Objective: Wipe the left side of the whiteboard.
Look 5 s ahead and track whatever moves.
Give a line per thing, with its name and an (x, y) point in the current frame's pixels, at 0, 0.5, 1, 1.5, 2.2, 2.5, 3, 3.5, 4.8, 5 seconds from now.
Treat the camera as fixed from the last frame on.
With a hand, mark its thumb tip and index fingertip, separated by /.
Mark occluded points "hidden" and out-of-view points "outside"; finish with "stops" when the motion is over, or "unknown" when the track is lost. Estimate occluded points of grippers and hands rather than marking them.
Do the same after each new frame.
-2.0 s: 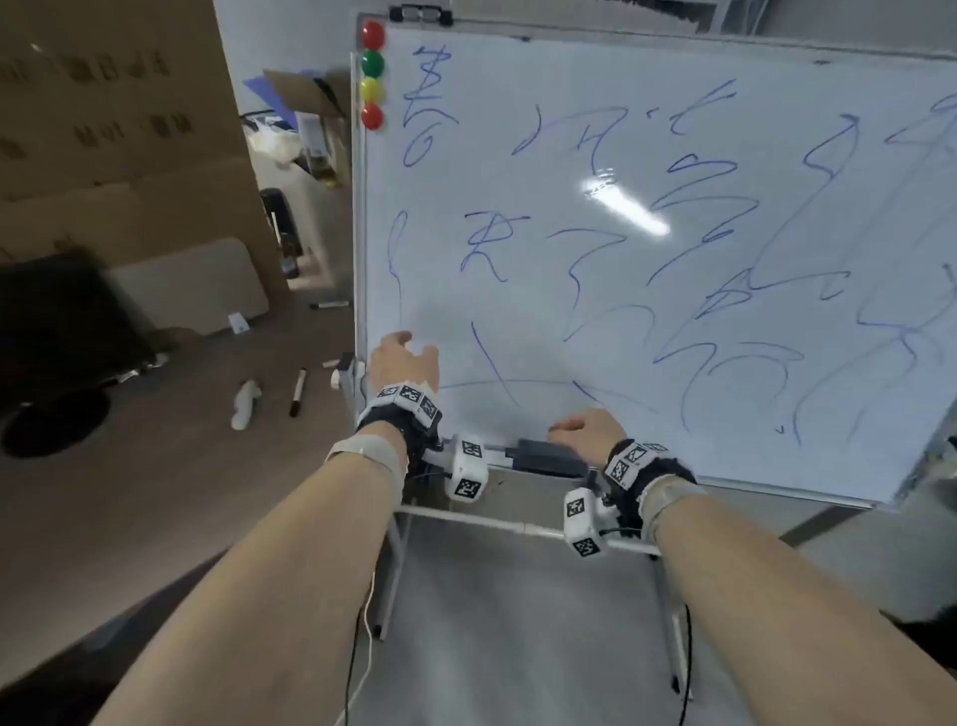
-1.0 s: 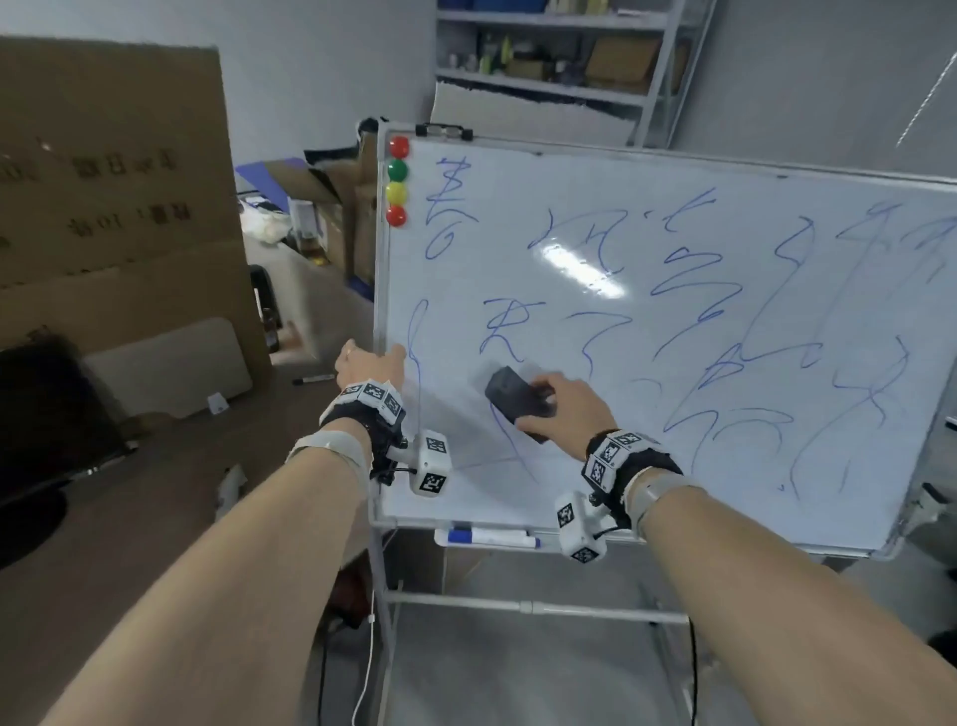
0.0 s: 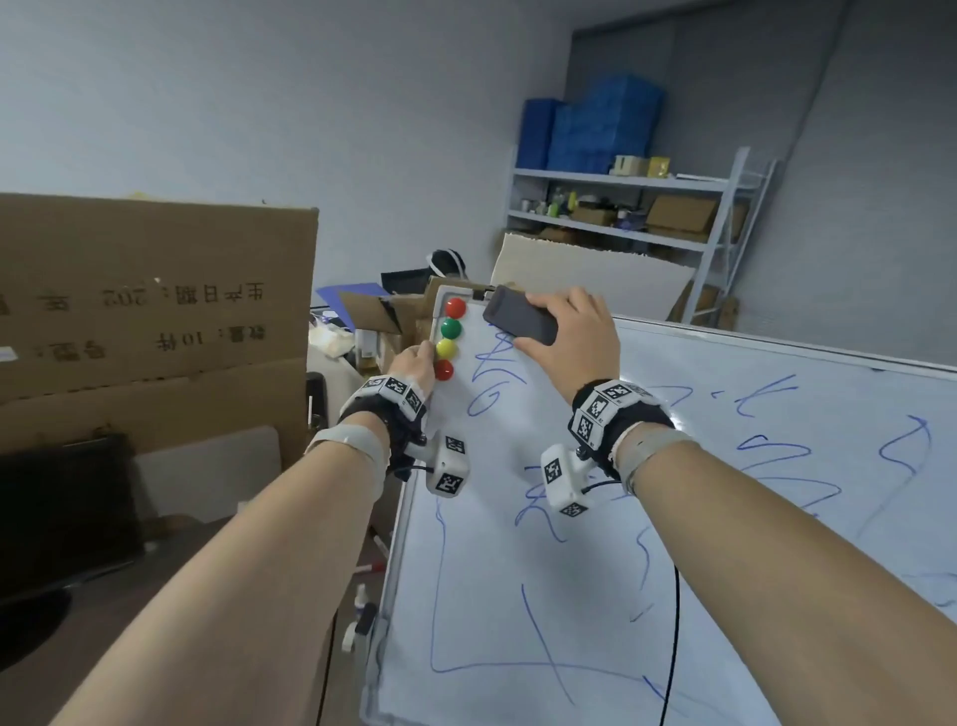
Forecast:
dark grey board eraser: (520, 316) (510, 328) (503, 328) (514, 337) (476, 398) (490, 386) (471, 427) (450, 471) (435, 583) (422, 649)
left hand: (422, 345)/(431, 365) (428, 340)/(433, 351) (428, 340)/(433, 353) (433, 340)/(438, 350) (428, 358)/(433, 375) (419, 360)/(428, 375) (417, 363)/(426, 376) (388, 398)/(428, 432) (389, 559)/(395, 573) (394, 584)/(406, 579)
right hand: (517, 341)/(533, 299) (504, 353)/(523, 314) (498, 350)/(522, 312) (507, 358)/(534, 328) (472, 423)/(492, 385) (483, 413)/(509, 380) (469, 457)/(492, 420) (450, 501)/(466, 458) (438, 619)/(450, 575) (427, 688)/(435, 639)

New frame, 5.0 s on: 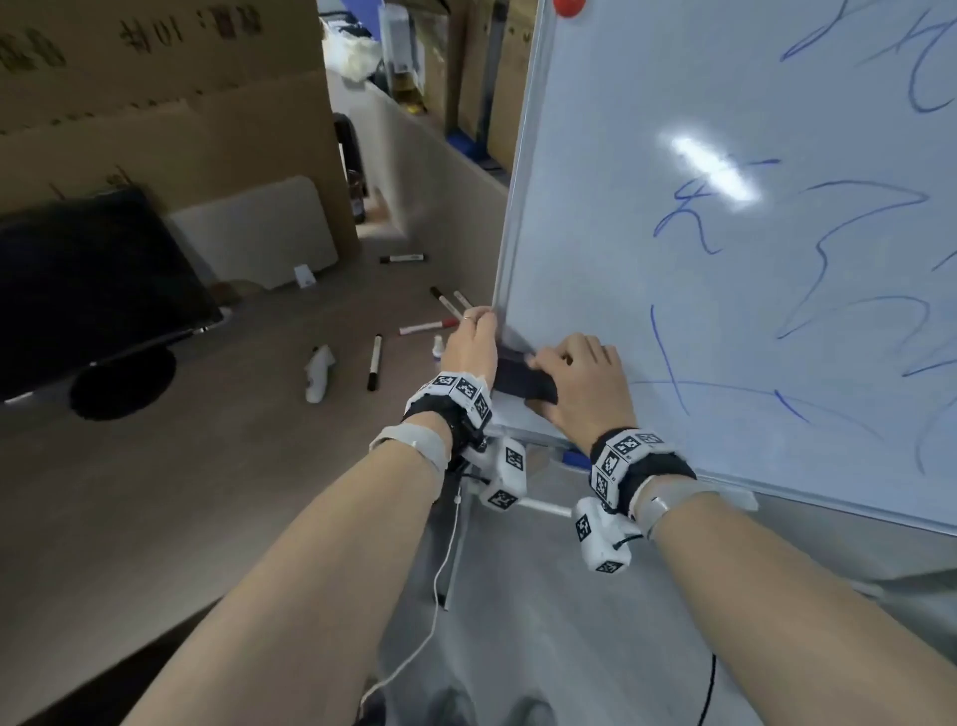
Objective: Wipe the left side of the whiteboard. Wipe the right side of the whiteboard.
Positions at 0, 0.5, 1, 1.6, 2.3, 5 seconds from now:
dark grey board eraser: (525, 379) (597, 326) (627, 363) (624, 418) (676, 421) (865, 432)
left hand: (490, 318)/(500, 315) (499, 320)/(502, 326) (493, 337)/(492, 329) (485, 339)/(476, 331) (601, 457)/(552, 470) (752, 538)/(727, 535)
right hand: (532, 411)/(539, 369) (600, 360)/(622, 314) (627, 399)/(647, 356) (627, 453)/(637, 409) (682, 454)/(693, 410) (874, 466)/(889, 419)

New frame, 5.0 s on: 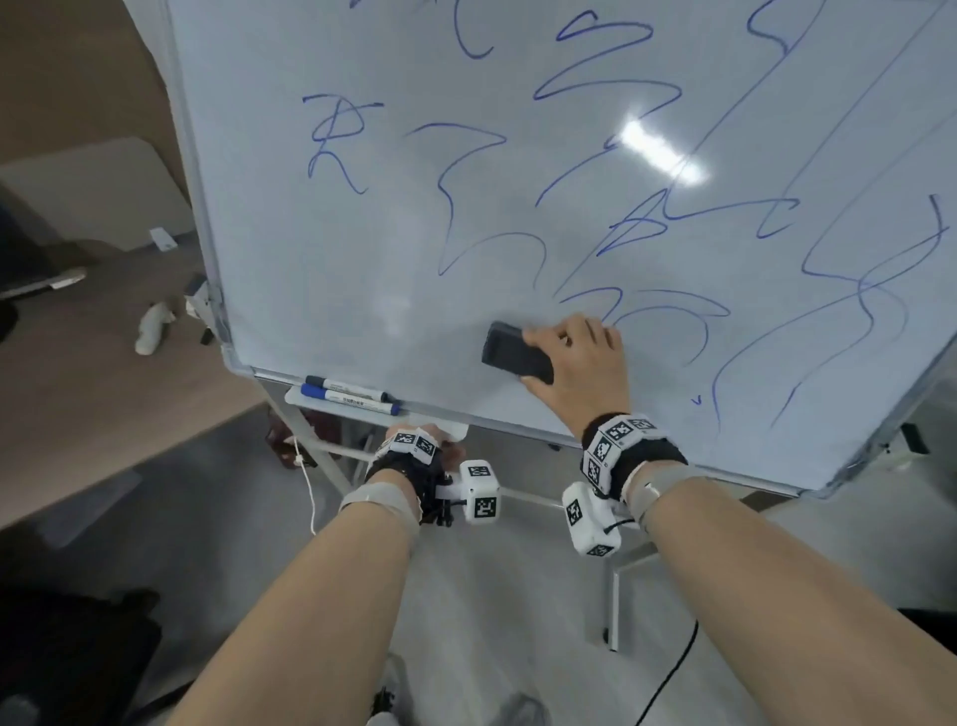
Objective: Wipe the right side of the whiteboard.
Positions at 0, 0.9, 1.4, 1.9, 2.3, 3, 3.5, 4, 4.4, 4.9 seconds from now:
dark grey board eraser: (519, 353) (565, 365) (578, 368) (596, 330) (629, 349) (761, 261) (712, 396) (714, 437) (871, 322) (862, 360)
left hand: (454, 456)/(450, 458) (509, 416)/(514, 416) (509, 423)/(517, 421) (518, 418)/(515, 417) (532, 433)/(517, 437) (575, 457)/(554, 449) unknown
right hand: (529, 384)/(536, 341) (576, 387)/(574, 343) (589, 393)/(583, 348) (606, 357)/(612, 310) (639, 379)/(643, 332) (755, 296)/(785, 244) (721, 429)/(725, 382) (725, 464)/(726, 422) (862, 356)/(902, 313) (857, 391)/(892, 351)

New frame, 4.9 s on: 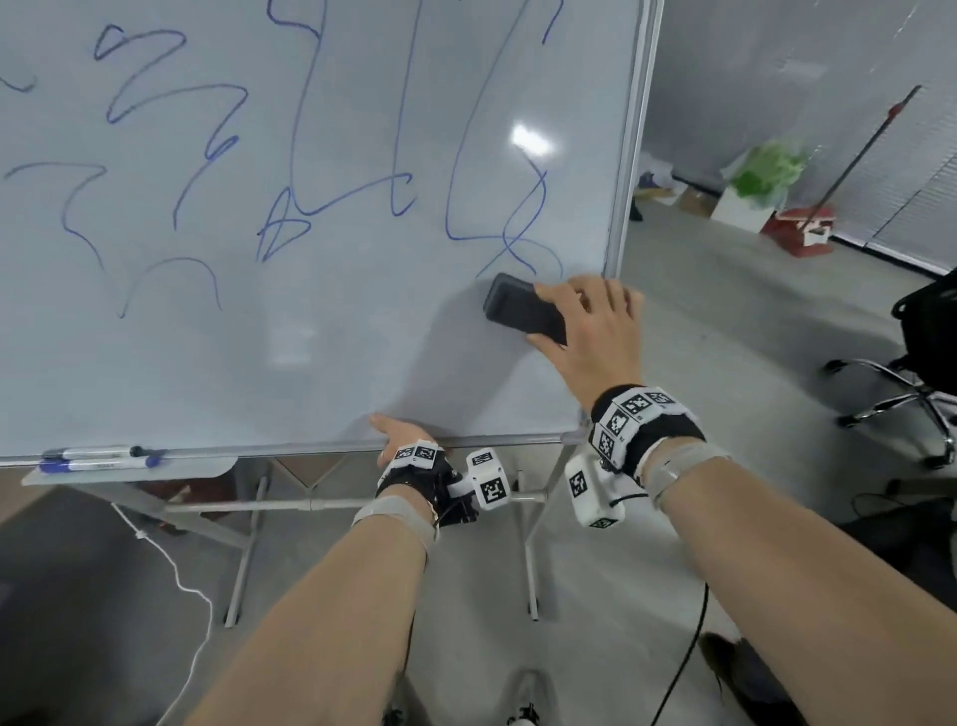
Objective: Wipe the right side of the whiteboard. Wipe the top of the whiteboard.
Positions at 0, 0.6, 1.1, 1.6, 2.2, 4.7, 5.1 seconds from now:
dark grey board eraser: (526, 310) (566, 217) (568, 229) (543, 210) (494, 208) (440, 188) (203, 320)
left hand: (375, 419)/(388, 426) (327, 294)/(292, 362) (309, 267)/(264, 343) (312, 245)/(269, 340) (279, 258)/(272, 346) (196, 322)/(193, 338) (86, 363)/(123, 389)
right hand: (531, 339)/(546, 296) (554, 249)/(597, 212) (543, 249)/(596, 242) (514, 235)/(563, 234) (482, 242)/(525, 213) (418, 218)/(471, 191) (225, 354)/(215, 303)

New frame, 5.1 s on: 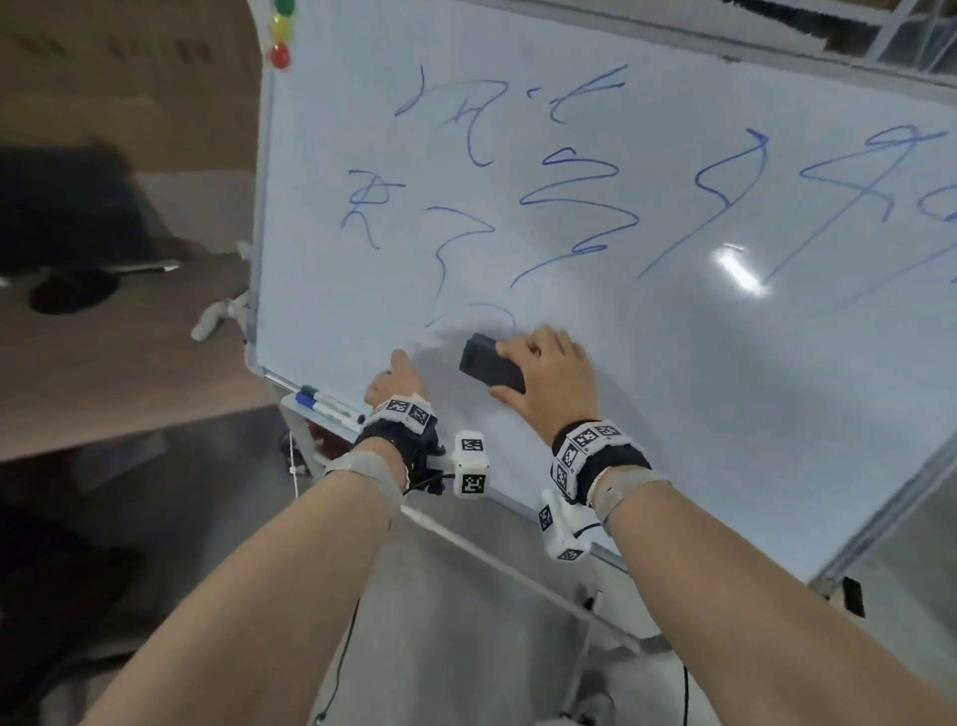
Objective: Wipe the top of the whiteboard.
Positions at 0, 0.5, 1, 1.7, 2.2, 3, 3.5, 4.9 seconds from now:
dark grey board eraser: (493, 364) (501, 265) (422, 313) (405, 331) (445, 176) (358, 151) (392, 189) (470, 146)
left hand: (395, 355)/(393, 379) (395, 319)/(387, 327) (350, 312)/(343, 330) (332, 285)/(304, 294) (337, 243)/(296, 260) (294, 254)/(268, 254) (303, 233)/(275, 239) (383, 185)/(353, 170)
right hand: (494, 397)/(508, 355) (503, 289)/(521, 246) (425, 338)/(434, 298) (408, 357)/(414, 318) (440, 201)/(469, 163) (358, 177)/(375, 137) (393, 215)/(403, 174) (469, 175)/(489, 146)

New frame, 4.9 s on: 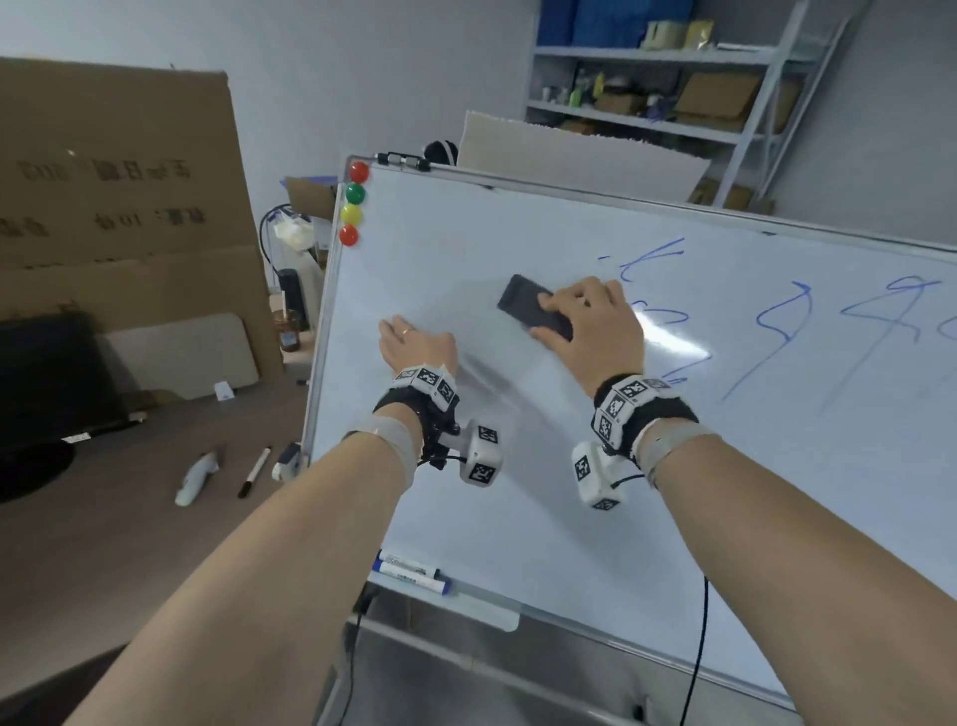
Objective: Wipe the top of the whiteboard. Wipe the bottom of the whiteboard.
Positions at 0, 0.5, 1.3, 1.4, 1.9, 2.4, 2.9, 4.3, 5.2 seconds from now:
dark grey board eraser: (535, 307) (685, 248) (667, 295) (603, 318) (719, 332) (643, 391) (818, 395) outside (796, 284)
left hand: (440, 342)/(402, 328) (477, 333)/(416, 314) (525, 345)/(440, 321) (521, 348)/(435, 323) (557, 370)/(460, 336) (540, 380)/(445, 348) (600, 368)/(507, 324) (717, 361)/(626, 324) (663, 305)/(609, 276)
right hand: (538, 332)/(553, 305) (663, 265)/(701, 260) (649, 315)/(679, 299) (593, 343)/(617, 319) (701, 349)/(735, 336) (636, 416)/(659, 390) (797, 403)/(854, 394) outside (784, 308)/(817, 270)

